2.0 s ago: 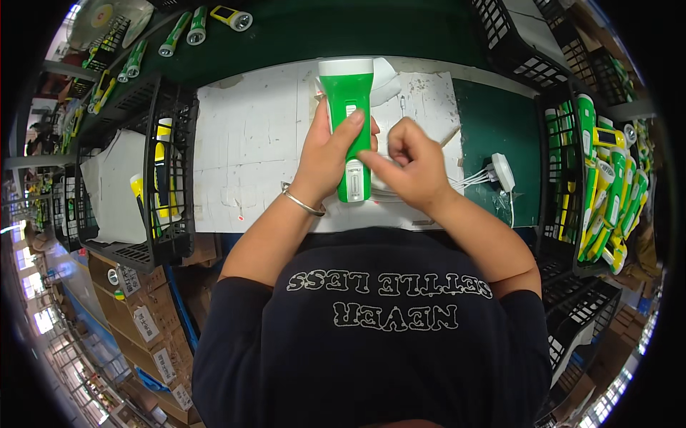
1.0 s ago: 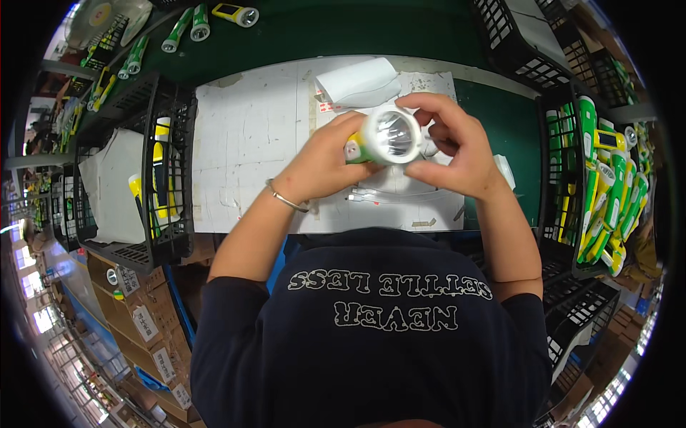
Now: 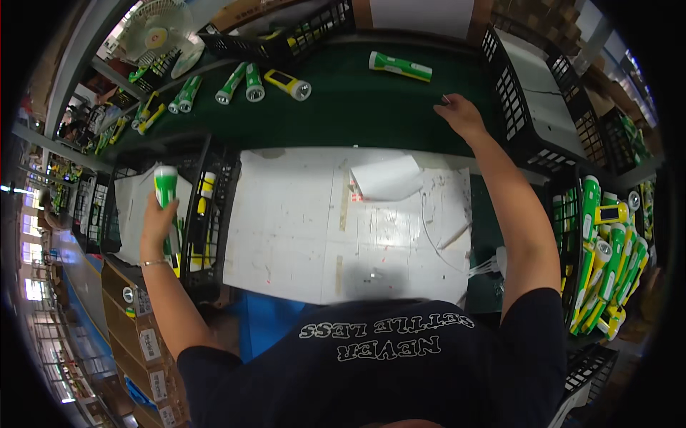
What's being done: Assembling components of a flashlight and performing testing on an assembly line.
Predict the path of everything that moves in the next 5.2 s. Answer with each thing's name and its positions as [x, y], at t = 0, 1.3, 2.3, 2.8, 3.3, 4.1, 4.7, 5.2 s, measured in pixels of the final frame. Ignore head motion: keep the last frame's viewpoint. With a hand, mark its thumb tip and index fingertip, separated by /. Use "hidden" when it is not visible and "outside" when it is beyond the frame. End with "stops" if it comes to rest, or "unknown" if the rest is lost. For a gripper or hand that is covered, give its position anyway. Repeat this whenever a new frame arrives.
green and yellow flashlight: [165, 198] [179, 223] stops
green and yellow flashlight: [401, 67] [393, 213] [385, 213] [385, 223] [399, 236] [386, 211] [399, 211] [400, 213]
left hand: [177, 202]/[168, 195] [392, 187]/[409, 195] [378, 187]/[396, 190] [388, 197]/[405, 209] [378, 256]/[392, 224] [386, 248]/[377, 214] [398, 248]/[389, 214] [392, 244]/[388, 207]
right hand: [433, 108]/[440, 101] [426, 259]/[441, 254] [399, 289]/[410, 289] [396, 215]/[416, 225] [427, 257]/[422, 219] [418, 220]/[420, 218] [418, 224]/[421, 225] [415, 227]/[421, 235]

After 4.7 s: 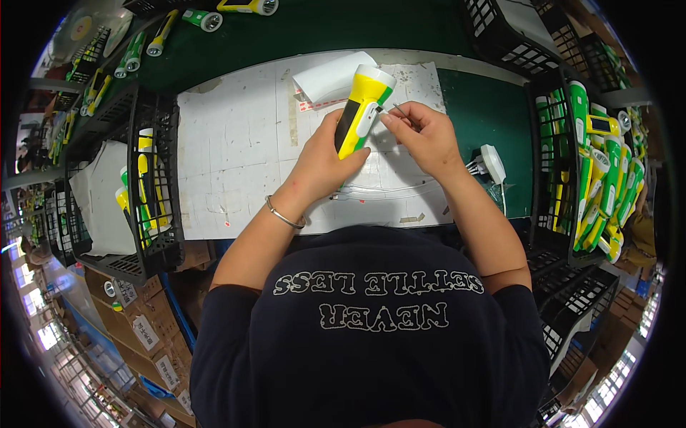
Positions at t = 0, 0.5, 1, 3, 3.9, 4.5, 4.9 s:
green and yellow flashlight: [360, 116] [361, 117] [361, 120] [117, 121] [134, 178] stops
green and yellow flashlight: [202, 18] [202, 18] [202, 18] [202, 18] [208, 14] [320, 71] [352, 108]
left hand: [365, 155]/[347, 118] [356, 151]/[344, 108] [351, 149]/[343, 107] [137, 138]/[121, 137] [243, 25]/[232, 16] [273, 16]/[297, 30] [336, 81]/[364, 86]
right hand: [384, 122]/[388, 124] [381, 126]/[389, 136] [378, 128]/[388, 136] [392, 130]/[390, 131] [389, 141]/[391, 140] [357, 125]/[363, 83] [367, 147]/[366, 160]

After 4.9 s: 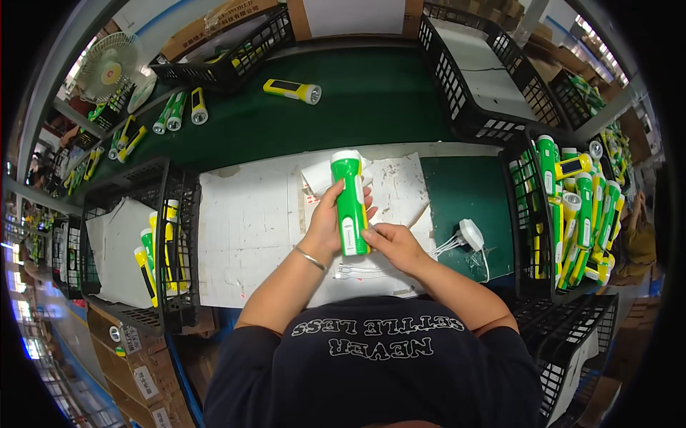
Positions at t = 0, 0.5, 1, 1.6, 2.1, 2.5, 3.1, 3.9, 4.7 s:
green and yellow flashlight: [350, 203] [353, 218] [355, 221] [355, 221] [351, 228] [353, 227] [340, 238] [330, 227] [355, 212]
left hand: [338, 180]/[360, 182] [346, 193]/[365, 204] [341, 189]/[361, 194] [346, 189]/[367, 197] [355, 205]/[368, 207] [301, 253]/[307, 233] [295, 270]/[314, 238] [317, 268]/[329, 206] [352, 249]/[343, 197]
right hand: [363, 234]/[363, 245] [390, 230]/[390, 233] [372, 262]/[378, 257] [353, 213]/[376, 217] [383, 188]/[384, 189] [401, 239]/[389, 190] [390, 243]/[374, 194] [359, 220]/[366, 205] [379, 214]/[379, 217]

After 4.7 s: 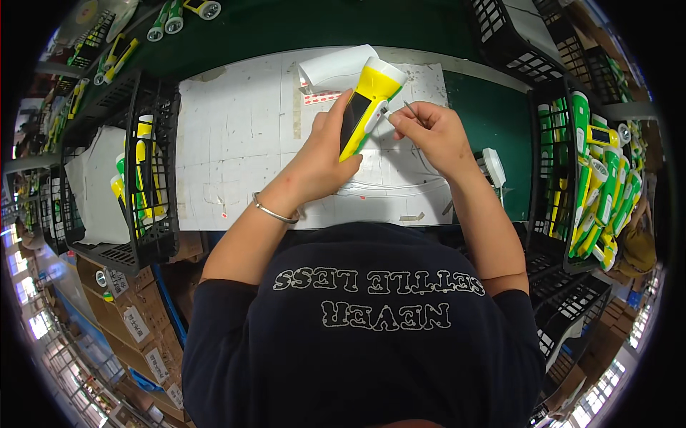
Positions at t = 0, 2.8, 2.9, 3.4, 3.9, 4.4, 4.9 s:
green and yellow flashlight: [366, 112] [249, 119] [215, 99] [128, 188] [126, 181] stops
green and yellow flashlight: outside outside outside outside [340, 55] [352, 124] [360, 126]
left hand: [356, 159]/[350, 96] [215, 146]/[269, 110] [227, 119]/[212, 104] [133, 191]/[127, 192] [355, 77]/[337, 39] [346, 91]/[367, 103] [357, 91]/[370, 98]

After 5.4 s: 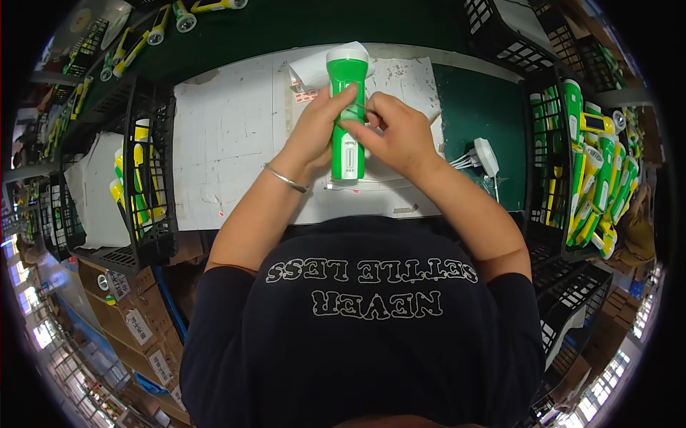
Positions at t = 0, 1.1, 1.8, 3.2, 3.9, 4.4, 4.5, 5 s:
green and yellow flashlight: [347, 116] [333, 126] [342, 108] [364, 147] [367, 151] [369, 121] [356, 137] [345, 134]
left hand: [342, 84]/[356, 88] [342, 159]/[339, 121] [349, 143]/[331, 103] [352, 175]/[342, 141] [364, 184]/[359, 156] [378, 143]/[364, 107] [363, 126]/[367, 114] [348, 106]/[365, 112]
right hand: [346, 131]/[377, 126] [368, 110]/[379, 88] [370, 121]/[372, 125] [396, 103]/[387, 94] [391, 99]/[391, 112] [410, 71]/[395, 89] [423, 77]/[405, 90] [418, 110]/[400, 124]

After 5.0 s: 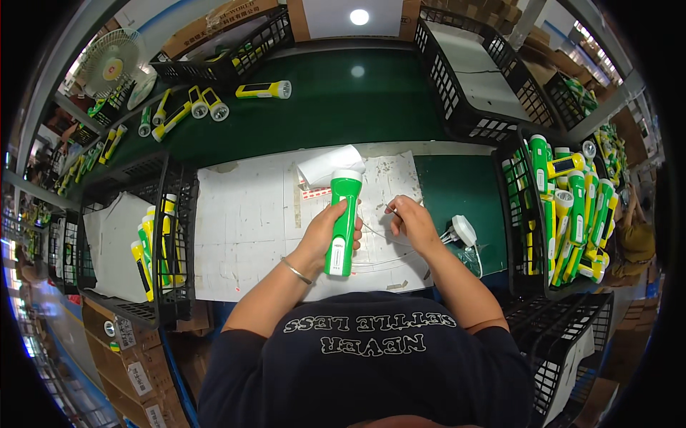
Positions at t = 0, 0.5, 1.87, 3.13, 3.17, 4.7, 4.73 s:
green and yellow flashlight: [342, 225] [199, 203] [132, 281] stops
green and yellow flashlight: [264, 90] [264, 90] [315, 148] [366, 247] [367, 247] [346, 207] [346, 208]
left hand: [343, 202]/[357, 205] [213, 209]/[195, 188] [309, 116]/[334, 126] [361, 184]/[378, 187] [365, 187]/[380, 187] [346, 184]/[350, 183] [346, 185]/[351, 184]
right hand: [399, 200]/[386, 212] [390, 199]/[383, 214] [364, 226]/[361, 237] [357, 281]/[350, 284] [356, 283]/[348, 285] [378, 231]/[380, 232] [375, 232]/[378, 232]

